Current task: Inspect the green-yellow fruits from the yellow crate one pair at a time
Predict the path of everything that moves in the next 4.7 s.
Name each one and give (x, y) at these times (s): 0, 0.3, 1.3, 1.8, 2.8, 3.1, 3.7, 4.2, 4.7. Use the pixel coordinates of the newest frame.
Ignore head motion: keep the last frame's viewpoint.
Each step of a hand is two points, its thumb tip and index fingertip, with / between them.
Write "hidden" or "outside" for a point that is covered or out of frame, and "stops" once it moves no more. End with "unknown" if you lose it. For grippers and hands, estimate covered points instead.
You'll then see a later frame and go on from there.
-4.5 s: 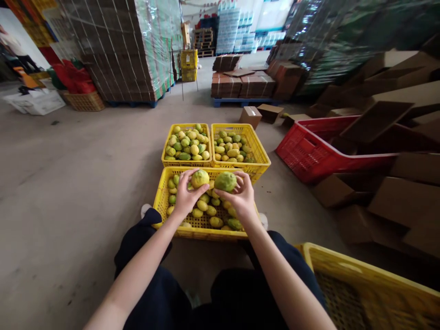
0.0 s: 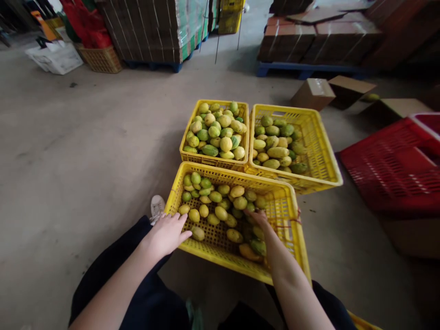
plump yellow fruit: (194, 215) (194, 215) (194, 215) (197, 220) (212, 239) (208, 239) (219, 285) (209, 243) (208, 232)
long green fruit: hidden hidden (295, 268) (292, 281) (271, 281) (270, 278) (262, 304) (254, 276) (249, 250)
left hand: (190, 231)/(187, 216) (190, 227)/(186, 216) (197, 234)/(196, 228) unknown

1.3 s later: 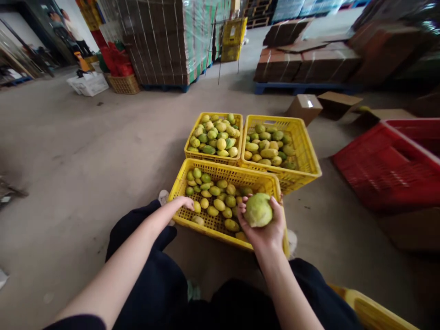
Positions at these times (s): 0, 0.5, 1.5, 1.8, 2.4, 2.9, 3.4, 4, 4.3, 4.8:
plump yellow fruit: (197, 207) (199, 206) (206, 200) (202, 196) (206, 213) (203, 200) (204, 197) (202, 195) (200, 190) (200, 194)
long green fruit: (258, 210) (261, 226) (241, 215) (240, 213) (233, 223) (231, 215) (232, 206) stops
right hand: (269, 197)/(255, 197) (268, 212)/(257, 210) (254, 198)/(240, 199) (251, 194)/(236, 201) (240, 205)/(226, 211) (240, 195)/(227, 201) (235, 197)/(230, 197) (240, 196)/(232, 197) (236, 195)/(229, 195) (237, 198)/(228, 196)

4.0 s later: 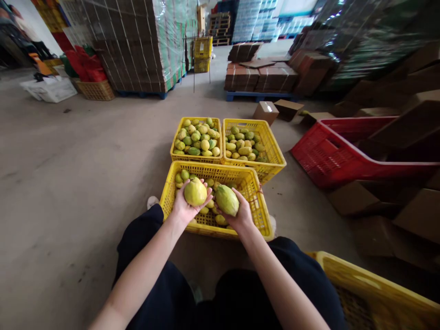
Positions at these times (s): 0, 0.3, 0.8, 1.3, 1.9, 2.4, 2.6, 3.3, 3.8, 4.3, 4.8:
plump yellow fruit: (195, 192) (193, 188) (194, 191) (201, 205) (202, 207) (196, 203) (191, 197) (190, 187) (195, 191) (197, 194) (197, 195)
long green fruit: (227, 200) (223, 200) (225, 202) (224, 212) (225, 213) (226, 208) (226, 202) (229, 203) (229, 205) (226, 207) (226, 203)
left hand: (191, 181)/(200, 179) (186, 176)/(194, 177) (188, 183)/(197, 179) (201, 186)/(210, 198) (203, 189)/(213, 200) (195, 184)/(205, 193) (187, 182)/(194, 184) (185, 178)/(199, 177) (187, 184)/(198, 185) stops
right hand: (230, 188)/(222, 190) (226, 188)/(220, 189) (227, 190)/(219, 189) (224, 193)/(219, 200) (226, 196)/(215, 203) (227, 191)/(219, 196) (230, 189)/(221, 188) (231, 189)/(227, 187) (231, 192)/(231, 193) (227, 194)/(226, 195) (229, 193)/(226, 193)

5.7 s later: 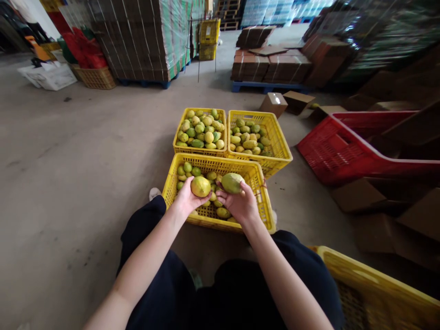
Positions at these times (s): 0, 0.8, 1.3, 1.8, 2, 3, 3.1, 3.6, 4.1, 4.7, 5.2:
plump yellow fruit: (201, 186) (200, 186) (204, 177) (200, 181) (208, 183) (219, 187) (218, 187) (211, 192) (206, 189) (205, 190) (199, 185)
long green fruit: (232, 183) (235, 183) (238, 184) (243, 184) (243, 187) (239, 187) (238, 187) (232, 191) (227, 191) (228, 195) (231, 194)
left hand: (195, 176)/(203, 178) (195, 175)/(202, 177) (204, 172)/(206, 171) (188, 180)/(207, 167) (213, 203)/(205, 164) (222, 209)/(220, 174) (223, 209)/(220, 174) (214, 185)/(218, 180) (206, 177)/(210, 179) (204, 175)/(209, 178) (196, 170)/(199, 174)
right hand: (239, 183)/(225, 179) (253, 178)/(222, 180) (256, 178)/(225, 178) (257, 187)/(234, 174) (232, 202)/(250, 171) (229, 193)/(238, 176) (228, 193)/(236, 177) (217, 200)/(229, 181) (213, 197)/(223, 183) (224, 186)/(227, 186) (234, 181)/(229, 181)

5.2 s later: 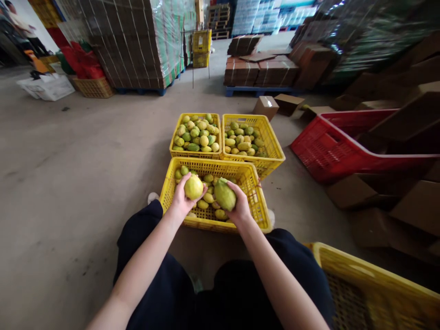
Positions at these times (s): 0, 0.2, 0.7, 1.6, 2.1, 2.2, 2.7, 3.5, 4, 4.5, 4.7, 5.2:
plump yellow fruit: (194, 187) (192, 187) (199, 190) (198, 190) (197, 192) (198, 192) (202, 191) (232, 187) (227, 203) (230, 203) (231, 203) (222, 192)
long green fruit: (225, 194) (224, 195) (225, 194) (223, 192) (219, 188) (217, 188) (208, 176) (191, 175) (199, 196) (203, 202) (203, 202) (198, 192)
left hand: (190, 173)/(194, 176) (188, 173)/(193, 175) (189, 174)/(199, 178) (192, 176)/(201, 175) (193, 179)/(198, 177) (192, 179)/(199, 177) (196, 177)/(201, 171) (184, 169)/(192, 162) (198, 177)/(205, 185) (206, 185)/(211, 193) (206, 185)/(213, 193) (196, 181)/(205, 180)
right hand: (227, 181)/(222, 182) (228, 180)/(223, 181) (230, 180)/(223, 182) (230, 180)/(222, 181) (220, 182)/(222, 173) (219, 182)/(219, 173) (213, 179)/(200, 175) (235, 184)/(232, 175) (229, 184)/(224, 190) (231, 185)/(225, 191) (231, 186)/(226, 193) (230, 181)/(221, 182)

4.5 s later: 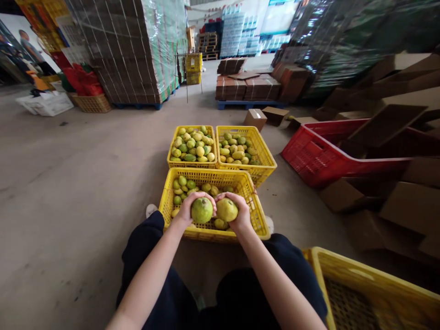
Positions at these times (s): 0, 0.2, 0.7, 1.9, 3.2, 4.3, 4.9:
plump yellow fruit: (227, 210) (227, 210) (219, 200) (224, 196) (227, 204) (204, 192) (194, 199)
long green fruit: (201, 211) (202, 210) (196, 201) (197, 193) (194, 196) (200, 211) (238, 197)
left hand: (204, 194)/(209, 201) (204, 194)/(210, 202) (194, 190)/(202, 189) (190, 181)/(202, 182) (191, 184)/(201, 180) (197, 187)/(207, 186) (193, 185)/(196, 186)
right hand: (226, 193)/(221, 199) (227, 193)/(222, 200) (226, 189)/(218, 190) (231, 189)/(226, 185) (228, 190)/(222, 191) (189, 223)/(194, 199) (246, 189)/(236, 183)

